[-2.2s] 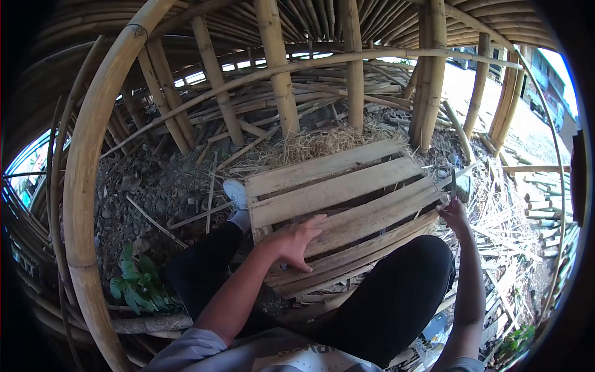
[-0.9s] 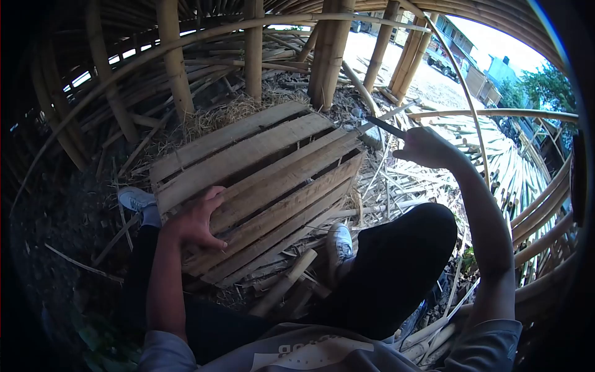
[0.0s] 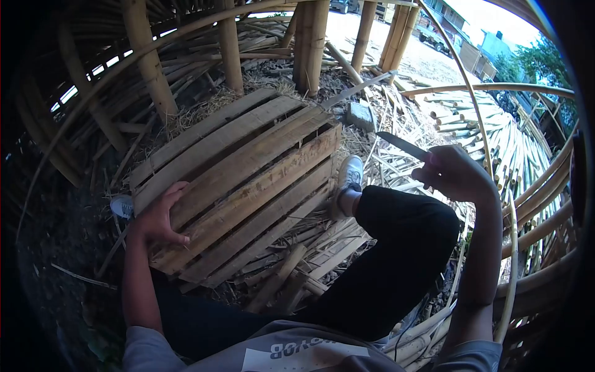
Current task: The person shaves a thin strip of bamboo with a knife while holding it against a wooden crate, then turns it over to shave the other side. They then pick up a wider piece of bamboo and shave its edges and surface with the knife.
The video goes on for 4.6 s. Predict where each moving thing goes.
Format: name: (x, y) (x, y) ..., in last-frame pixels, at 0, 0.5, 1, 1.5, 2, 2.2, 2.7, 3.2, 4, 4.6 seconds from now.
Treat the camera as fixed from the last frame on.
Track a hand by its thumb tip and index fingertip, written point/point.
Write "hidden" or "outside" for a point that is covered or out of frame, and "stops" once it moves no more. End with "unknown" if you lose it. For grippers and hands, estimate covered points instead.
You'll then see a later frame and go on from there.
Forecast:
knife with pink handle: (407, 148) (401, 103) (463, 107) (455, 188) (416, 163) (377, 171) (368, 172) (373, 176) (411, 189) (410, 178)
thin bamboo strip: (274, 139) (289, 141) (436, 113) (474, 173) (444, 147) (444, 147) (444, 147) (444, 147) (414, 169) (410, 152)
left hand: (186, 245)/(187, 191) (211, 217)/(203, 211) (399, 151)/(395, 138) (380, 142)/(369, 139) (346, 170)/(347, 178) (340, 183)/(341, 186) (338, 191)/(340, 191) (323, 195)/(324, 200) (323, 187)/(331, 196) (262, 164)/(255, 143)
right hand: (412, 173)/(429, 173) (390, 124)/(384, 132) (422, 114)/(437, 120) (437, 191)/(445, 189) (404, 170)/(408, 180) (369, 181)/(376, 188) (360, 189)/(367, 191) (362, 192)/(371, 192) (401, 197)/(407, 198) (403, 187)/(408, 189)

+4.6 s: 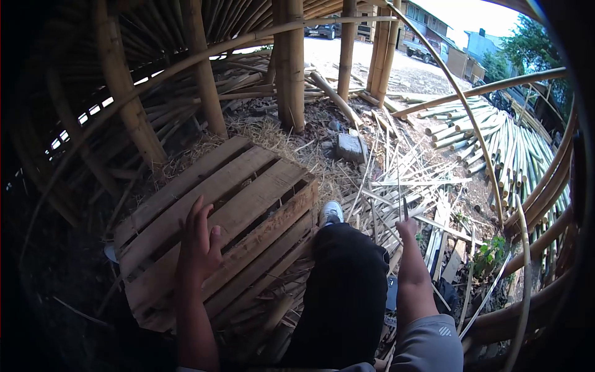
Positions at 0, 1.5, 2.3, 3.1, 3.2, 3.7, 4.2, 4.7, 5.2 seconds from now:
knife with pink handle: (405, 210) (201, 143) (375, 199) (389, 284) (389, 283) (439, 291) (421, 308) (420, 307) (415, 313)
thin bamboo strip: (400, 186) (183, 151) (206, 151) hidden hidden hidden hidden hidden hidden
left hand: (220, 231)/(212, 207) (223, 239)/(206, 219) (224, 241)/(215, 219) (421, 261)/(425, 244) (421, 263)/(423, 246) (418, 270)/(413, 252) (418, 274)/(413, 256) stops
right hand: (398, 221)/(404, 222) (212, 162)/(220, 153) (370, 200)/(369, 211) (380, 292)/(383, 294) (381, 288)/(385, 292) (433, 298)/(432, 303) (413, 318)/(416, 319) (415, 316)/(415, 320) (411, 322)/(412, 322)

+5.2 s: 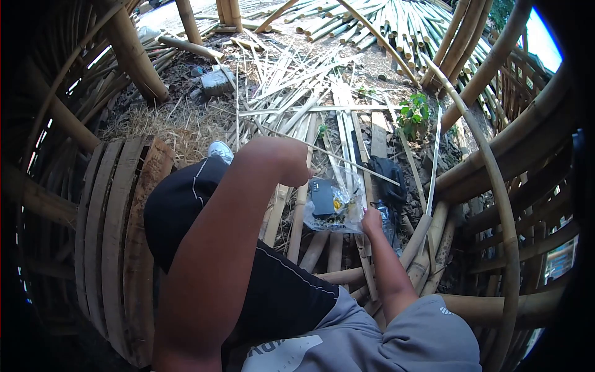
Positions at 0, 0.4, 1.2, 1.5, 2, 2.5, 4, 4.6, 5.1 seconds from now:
knife with pink handle: (363, 204) (367, 201) (376, 198) (381, 194) (380, 206) (412, 183) (361, 174) (378, 154) (371, 149)
wide bamboo strip: (365, 166) (365, 166) (365, 166) (367, 179) (365, 197) (342, 357) (249, 316) (243, 325) (242, 323)
left hand: (310, 175)/(296, 155) (307, 175)/(293, 155) (311, 176)/(297, 156) (309, 176)/(296, 156) (304, 178)/(291, 159) (317, 173)/(309, 159) outside outside outside
right hand: (364, 215)/(366, 214) (366, 220)/(373, 217) (365, 218)/(379, 214) (375, 209)/(384, 207) (385, 225)/(393, 221) (389, 210)/(410, 210) (327, 187)/(335, 191) (337, 171)/(341, 178) (333, 170)/(336, 177)

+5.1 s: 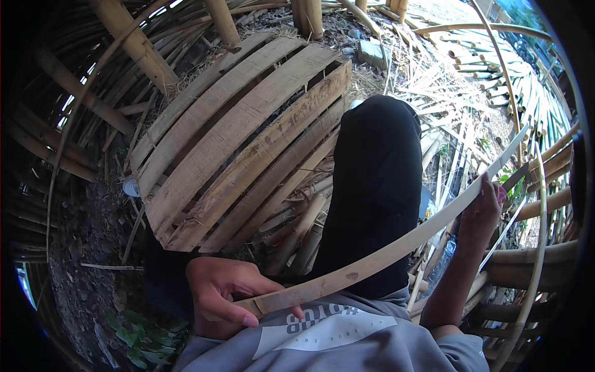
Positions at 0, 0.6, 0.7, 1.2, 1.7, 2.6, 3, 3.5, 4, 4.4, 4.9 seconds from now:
knife with pink handle: (513, 180) (496, 170) (486, 166) (508, 135) (531, 148) (543, 190) (551, 242) (546, 234) (543, 221) (531, 147) outside
wide bamboo strip: (400, 249) (303, 192) (312, 197) (293, 165) (329, 162) (362, 177) (385, 200) (404, 196) (403, 188) (345, 141) (283, 75)
left hand: (249, 322)/(299, 313) (304, 255)/(326, 205) (316, 236)/(312, 168) (215, 178)/(233, 158) (199, 184)/(216, 168) (163, 195)/(168, 176) (163, 191)/(166, 174) (163, 191)/(168, 174) (165, 190)/(170, 173) (199, 179)/(227, 166) (165, 181)/(142, 152)
right hand: (486, 178)/(484, 184) (457, 160)/(465, 187) (432, 159)/(445, 187) (450, 131)/(463, 160) (481, 135)/(488, 169) (479, 171)/(490, 202) (486, 205)/(496, 222) (472, 203)/(490, 220) (478, 193)/(484, 220) (475, 132)/(483, 165) (390, 14)/(388, 17)

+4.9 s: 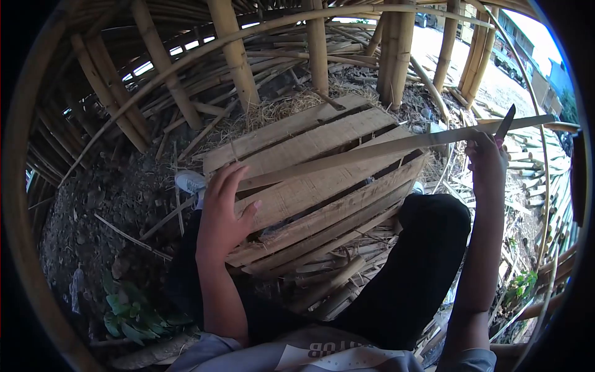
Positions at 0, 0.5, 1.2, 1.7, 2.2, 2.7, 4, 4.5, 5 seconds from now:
knife with pink handle: (505, 126) (451, 31) (354, 92) (326, 96) (248, 61) outside hidden hidden outside
thin bamboo strip: (329, 100) (329, 100) (329, 100) (316, 97) (267, 80) (246, 58) (253, 51) (336, 33) (245, 56)
wide bamboo strip: (381, 151) (349, 119) (305, 163) (292, 168) (283, 164) (282, 172) (286, 174) (293, 174) (296, 176)
left hand: (260, 203)/(249, 169) (251, 226)/(256, 222) (268, 210)/(282, 220) (266, 210)/(279, 221) (262, 213)/(272, 224) (265, 217)/(274, 225) (267, 219)/(275, 227) (267, 218)/(277, 229) (272, 220)/(281, 230)
right hand: (477, 132)/(474, 132) (425, 44)/(425, 46) (344, 97)/(358, 103) (328, 108)/(331, 104) (255, 68)/(263, 64) outside unknown

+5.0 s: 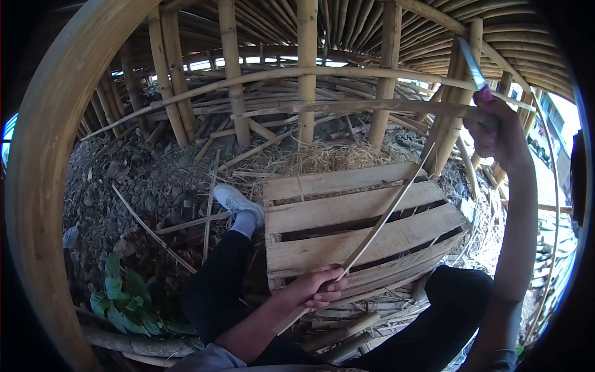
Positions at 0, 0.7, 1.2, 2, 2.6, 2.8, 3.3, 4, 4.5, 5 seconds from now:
knife with pink handle: (473, 70) (196, 159) (339, 195) (369, 223) (337, 286) (338, 288) (336, 290) (333, 292) (363, 229) (329, 275)
thin bamboo strip: (358, 106) (194, 180) (191, 205) stops
wide bamboo strip: (374, 232) (384, 207) (360, 237) (377, 231) (370, 239) (367, 240) (357, 235) (360, 233) (364, 239) (354, 237)
left hand: (341, 267)/(346, 277) (340, 267)/(345, 275) (334, 265)/(343, 274) (341, 271)/(354, 287) (344, 284)/(359, 291) (347, 288)/(358, 294) (349, 297)/(348, 300) (348, 301)/(348, 296) (351, 296)/(352, 301) (328, 277)/(344, 290)
right hand: (482, 97)/(483, 109) (202, 184)/(213, 167) (354, 218)/(360, 198) (391, 230)/(392, 229) (364, 291)/(368, 289) (364, 293)/(368, 290) (360, 293)/(370, 292) (358, 294)/(372, 290) (380, 236)/(391, 240) (352, 281)/(363, 285)

